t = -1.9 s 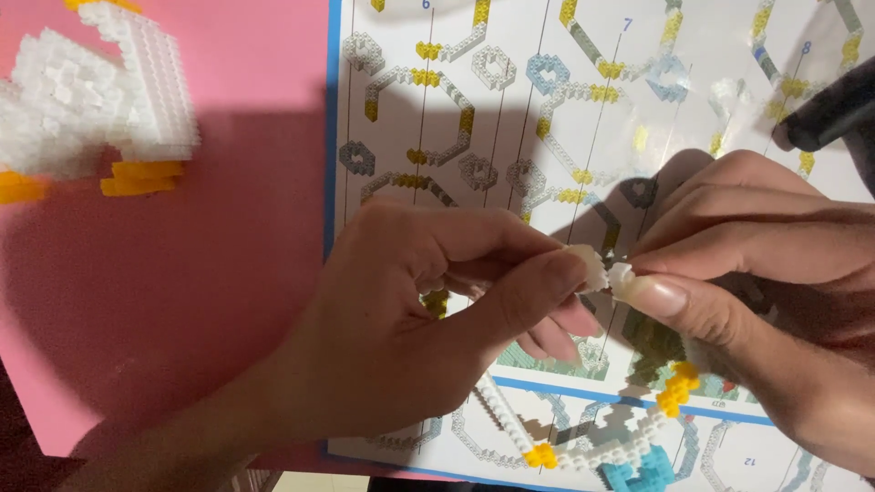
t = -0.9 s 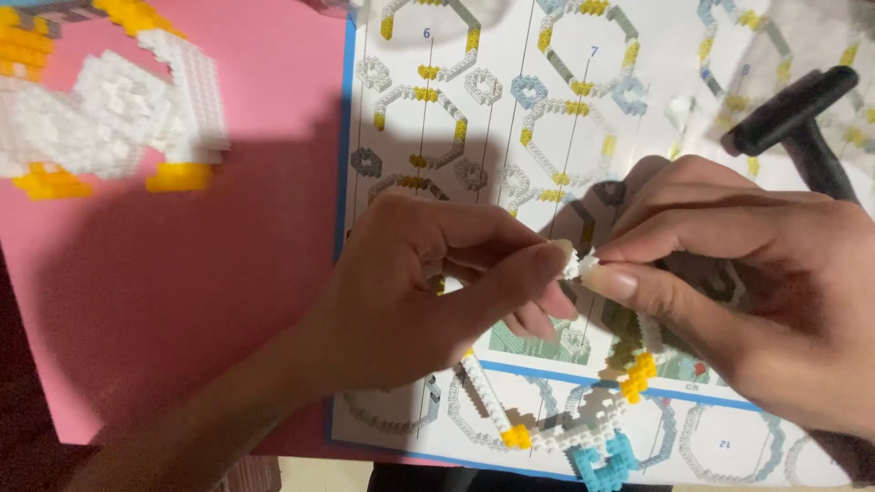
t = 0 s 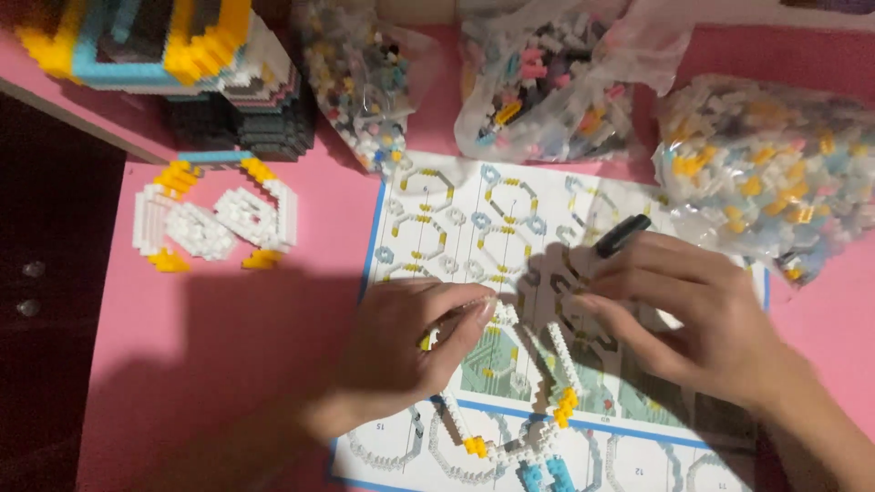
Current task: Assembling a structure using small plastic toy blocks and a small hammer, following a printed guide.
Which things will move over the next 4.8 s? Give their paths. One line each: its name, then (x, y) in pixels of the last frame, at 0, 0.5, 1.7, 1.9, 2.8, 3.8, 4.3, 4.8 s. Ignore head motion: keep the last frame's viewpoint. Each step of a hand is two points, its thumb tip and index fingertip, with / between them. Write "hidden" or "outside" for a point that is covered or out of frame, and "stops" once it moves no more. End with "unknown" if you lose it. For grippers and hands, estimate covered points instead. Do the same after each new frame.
black toy hammer: (625, 238) (660, 283) (529, 323) (529, 323) (658, 310) stops
left hand: (485, 314)/(480, 313) (495, 414)/(454, 298) (501, 430)/(460, 323) (500, 429)/(459, 321) (474, 384)/(490, 282) (473, 368)/(502, 275) stops
right hand: (592, 317)/(598, 310) (712, 368)/(711, 325) (610, 372)/(598, 323) (598, 409)/(600, 328) (705, 339)/(716, 326) (827, 237)/(834, 221) (820, 241)/(809, 214) (723, 374)/(708, 352)

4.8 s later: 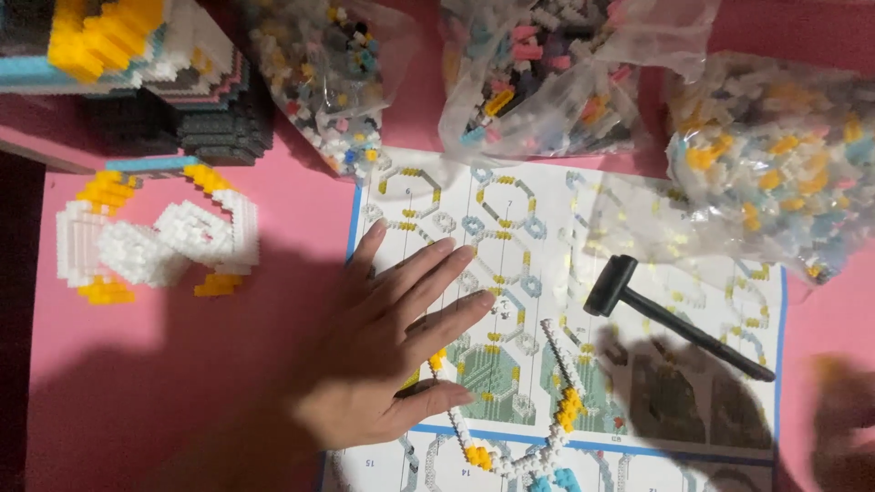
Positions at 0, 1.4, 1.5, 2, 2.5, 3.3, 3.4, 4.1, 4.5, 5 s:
white and yellow block ring with blue loop: (503, 390) (503, 390) (503, 390) (524, 419) (523, 429) (505, 432) (505, 432) (505, 437) (502, 441) (499, 449)
small yellow block: (824, 366) (574, 329) (602, 308) (587, 303) (556, 347) (538, 374) (539, 374) (535, 375) (534, 381) (533, 391)
left hand: (471, 398)/(491, 298) (487, 377)/(474, 293) (495, 363)/(482, 293) (506, 365)/(508, 337) (489, 374)/(518, 348) (485, 373)/(508, 343) (484, 373)/(506, 343) (489, 377)/(507, 357) (494, 380)/(510, 358) (505, 389)/(518, 371)
right hand: (741, 392)/(726, 371) (581, 343)/(591, 313) (604, 327)/(614, 296) (589, 333)/(584, 306) (566, 371)/(552, 348) (543, 388)/(526, 376) (544, 388)/(527, 373) (542, 387)/(524, 378) (537, 397)/(521, 386) (534, 408)/(518, 397)

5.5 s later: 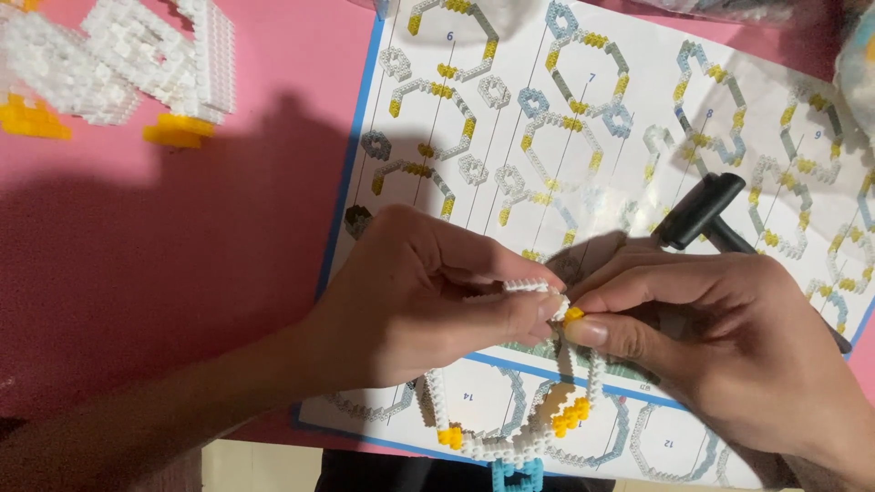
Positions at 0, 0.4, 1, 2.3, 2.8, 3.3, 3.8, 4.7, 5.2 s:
black toy hammer: (727, 241) (727, 241) (727, 241) (727, 241) (772, 265) (712, 285) (660, 277) (665, 258) (679, 269)
white and yellow block ring with blue loop: (511, 376) (510, 375) (511, 375) (511, 326) stops
small yellow block: (573, 314) (569, 310) (566, 310) (549, 250) stops
left hand: (554, 306)/(569, 283) (554, 301)/(567, 281) (552, 309)/(565, 281) (532, 235)/(524, 196) (525, 413)/(559, 194) (516, 401)/(563, 191) stops
right hand: (577, 336)/(566, 325) (570, 331)/(554, 317) (566, 330)/(553, 320) (796, 335)/(808, 285) outside/(864, 351) (807, 218)/(840, 337) (788, 223)/(818, 322) (779, 226)/(773, 290) (801, 233)/(843, 311)

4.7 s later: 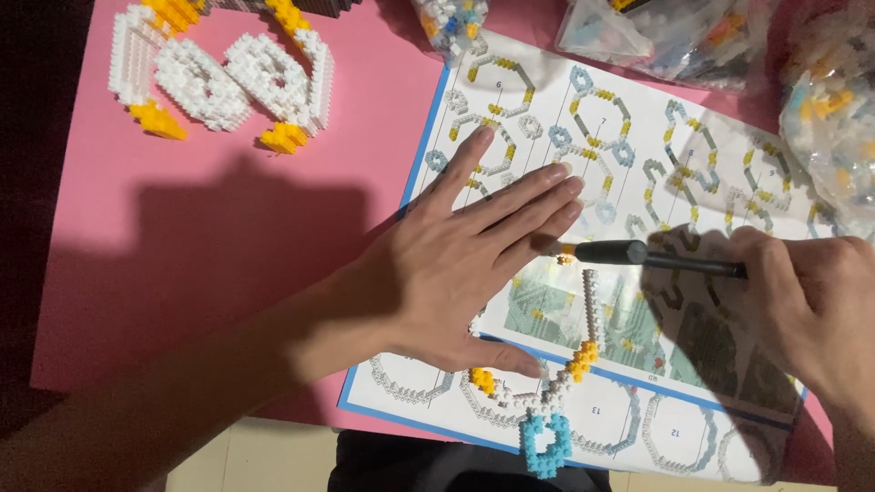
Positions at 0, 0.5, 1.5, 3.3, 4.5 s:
black toy hammer: (659, 258) (673, 258) (715, 241) (680, 215) (680, 215)
small yellow block: (565, 254) (565, 254) (565, 254) (567, 256) (566, 274)
small yellow block: hidden hidden hidden outside (590, 255)
left hand: (545, 377)/(584, 198) (546, 380)/(585, 199) (565, 290)/(574, 232) (571, 235)/(575, 229) (567, 274)/(570, 243)
right hand: (742, 242)/(742, 295) (759, 244)/(795, 301) (738, 285)/(755, 293) (859, 322)/(853, 304) (603, 275)/(590, 239)

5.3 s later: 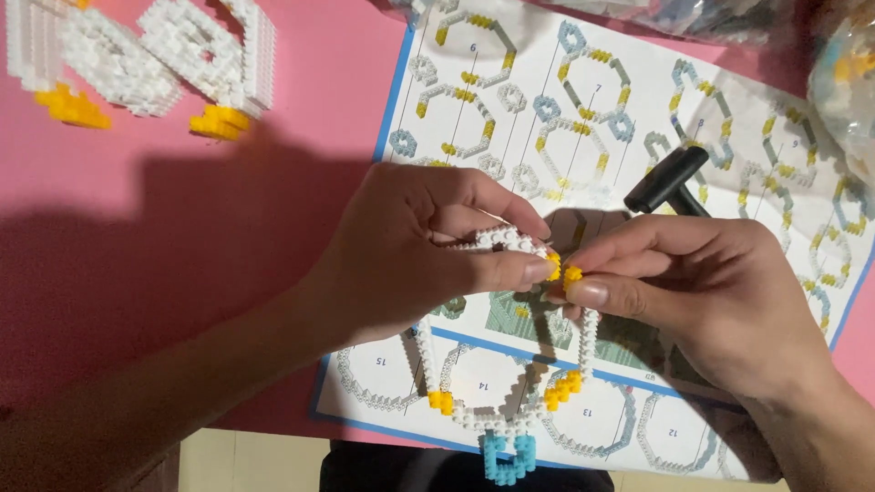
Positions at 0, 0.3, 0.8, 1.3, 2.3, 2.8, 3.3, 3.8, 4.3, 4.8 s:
black toy hammer: (684, 201) (684, 201) (684, 201) (684, 201) (684, 201) (684, 201) (684, 201) (684, 201) (684, 201) (729, 278)
small yellow block: (573, 275) (568, 278) (569, 280) (564, 284) (560, 288) (560, 286) (559, 286) (566, 282) (559, 263) (559, 263)
left hand: (542, 270)/(539, 242) (541, 271)/(538, 247) (547, 271)/(540, 257) (543, 278)/(540, 265) (543, 285)/(540, 268) (543, 282)/(541, 266) (543, 278)/(545, 260) (550, 275)/(549, 256) (548, 234)/(543, 166) (505, 171)/(495, 125)
right hand: (580, 295)/(571, 269) (580, 300)/(566, 272) (578, 302)/(566, 275) (568, 308)/(564, 287) (564, 316)/(560, 288) (563, 311)/(556, 288) (558, 309)/(552, 286) (567, 308)/(563, 276) (763, 308)/(772, 263) (805, 315)/(787, 369)

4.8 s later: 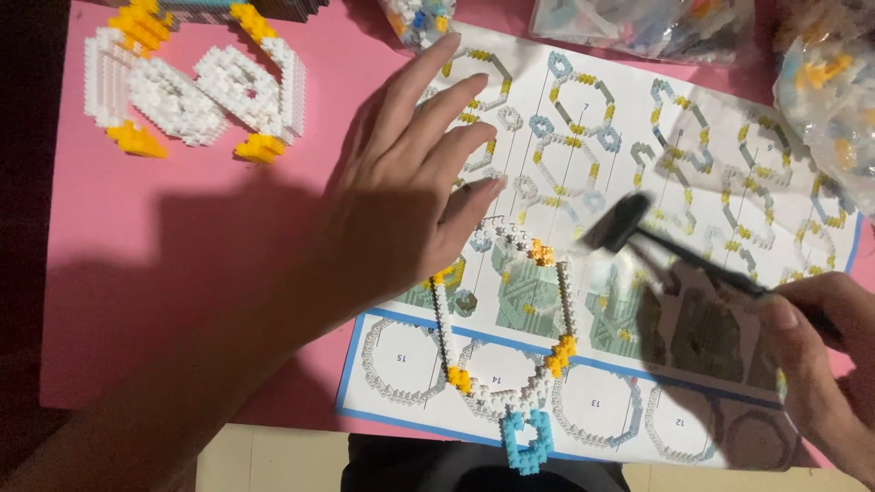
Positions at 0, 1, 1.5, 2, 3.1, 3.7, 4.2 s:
black toy hammer: (697, 260) (679, 276) (671, 284) (642, 280) (718, 225) (735, 257) (737, 255)
left hand: (497, 177)/(486, 138) (498, 173)/(489, 128) (500, 181)/(494, 134) (502, 180)/(493, 132) (499, 182)/(494, 141) (540, 280)/(541, 200) (531, 253)/(539, 227)

